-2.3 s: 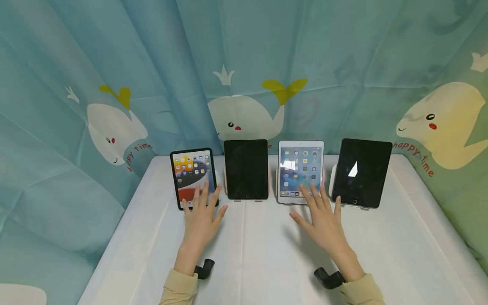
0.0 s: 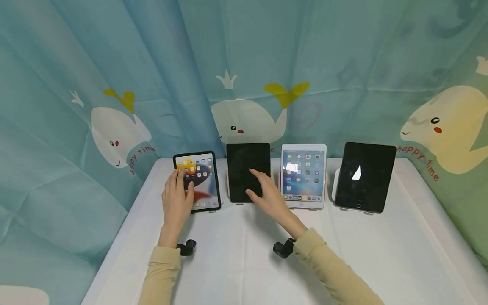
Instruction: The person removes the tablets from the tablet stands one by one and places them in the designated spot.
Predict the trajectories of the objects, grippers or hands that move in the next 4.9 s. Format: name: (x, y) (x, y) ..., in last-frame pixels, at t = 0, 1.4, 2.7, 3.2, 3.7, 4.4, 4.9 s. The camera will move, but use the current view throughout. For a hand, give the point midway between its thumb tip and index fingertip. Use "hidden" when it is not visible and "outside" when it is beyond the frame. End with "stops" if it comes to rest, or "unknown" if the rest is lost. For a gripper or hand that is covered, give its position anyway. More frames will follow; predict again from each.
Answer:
left hand: (187, 176) (173, 166) (172, 161) (170, 161) (169, 164) (168, 167) (161, 168)
right hand: (248, 180) (215, 165) (211, 160) (210, 160) (210, 161) (209, 164) (206, 166)

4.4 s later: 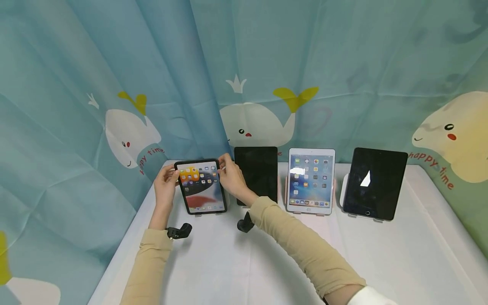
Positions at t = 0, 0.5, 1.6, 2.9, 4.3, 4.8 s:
black tablet with lit screen: (201, 186) (197, 187) (198, 210) (201, 237) (201, 251) (201, 253)
left hand: (176, 168) (170, 169) (170, 186) (180, 209) (182, 223) (182, 224)
right hand: (217, 166) (213, 168) (217, 186) (223, 210) (223, 225) (225, 226)

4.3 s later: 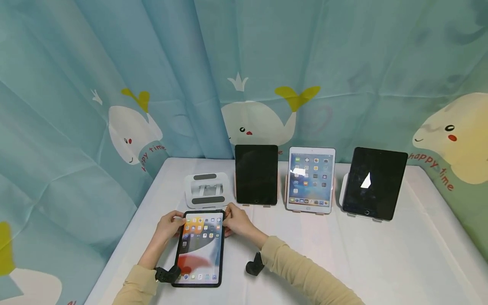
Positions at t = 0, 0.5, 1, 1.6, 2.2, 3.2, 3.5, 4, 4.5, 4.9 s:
left hand: (182, 220) (182, 221) (182, 222) (182, 222) (191, 211) (211, 189) (216, 184) (221, 176) (226, 165) (231, 158)
right hand: (223, 222) (225, 223) (225, 223) (226, 224) (233, 221) (265, 197) (271, 189) (278, 173) (279, 160) (278, 156)

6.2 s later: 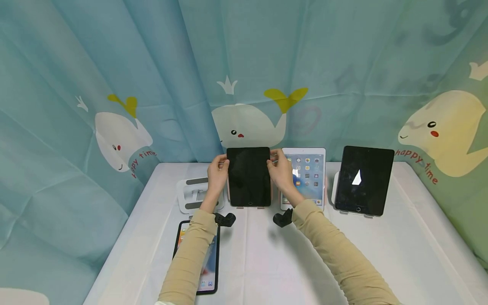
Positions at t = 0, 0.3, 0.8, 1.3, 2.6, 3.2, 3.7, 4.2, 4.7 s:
black tablet with dark screen: (249, 177) (249, 177) (248, 177) (248, 178) (247, 195) (247, 207) (246, 218) (248, 228) (248, 235)
left hand: (228, 158) (227, 159) (228, 159) (226, 160) (223, 175) (222, 185) (223, 195) (225, 203) (225, 209)
right hand: (268, 156) (268, 156) (269, 157) (268, 157) (268, 172) (267, 182) (267, 193) (268, 202) (268, 209)

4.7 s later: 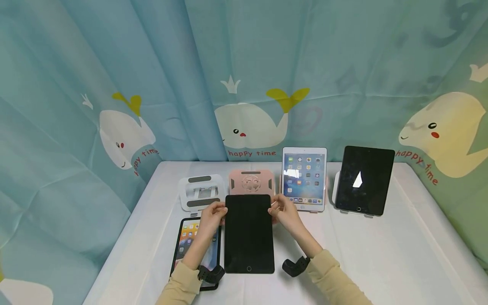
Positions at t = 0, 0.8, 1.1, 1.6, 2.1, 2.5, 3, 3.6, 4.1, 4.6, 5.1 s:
black tablet with dark screen: (249, 233) (249, 243) (249, 244) stops
left hand: (227, 207) (228, 217) (228, 218) (230, 219) (229, 220) (229, 219) (230, 217) (239, 212) (250, 202) (261, 190) (272, 181)
right hand: (269, 207) (269, 216) (270, 218) (270, 220) (270, 220) (271, 220) (272, 220) (284, 215) (300, 206) (316, 192) (325, 179)

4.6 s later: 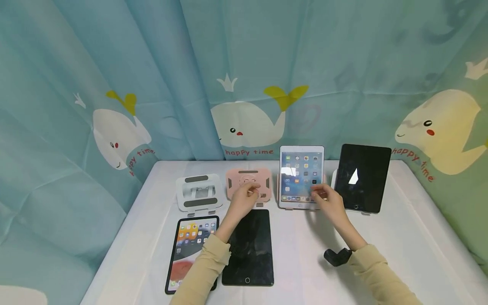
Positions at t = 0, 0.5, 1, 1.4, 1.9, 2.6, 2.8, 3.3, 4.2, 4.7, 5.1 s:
white tablet with lit screen: (300, 177) (300, 177) (300, 177) (300, 177) (300, 178) (301, 178) (302, 178) (302, 178) (304, 180) (305, 189) (305, 197)
left hand: (259, 189) (270, 180) (275, 169) (278, 160) (279, 158) (279, 159) (279, 160) (281, 159) (283, 161) (283, 169) (283, 176)
right hand: (313, 191) (323, 178) (328, 167) (327, 160) (326, 156) (326, 156) (325, 156) (327, 157) (329, 158) (329, 167) (329, 174)

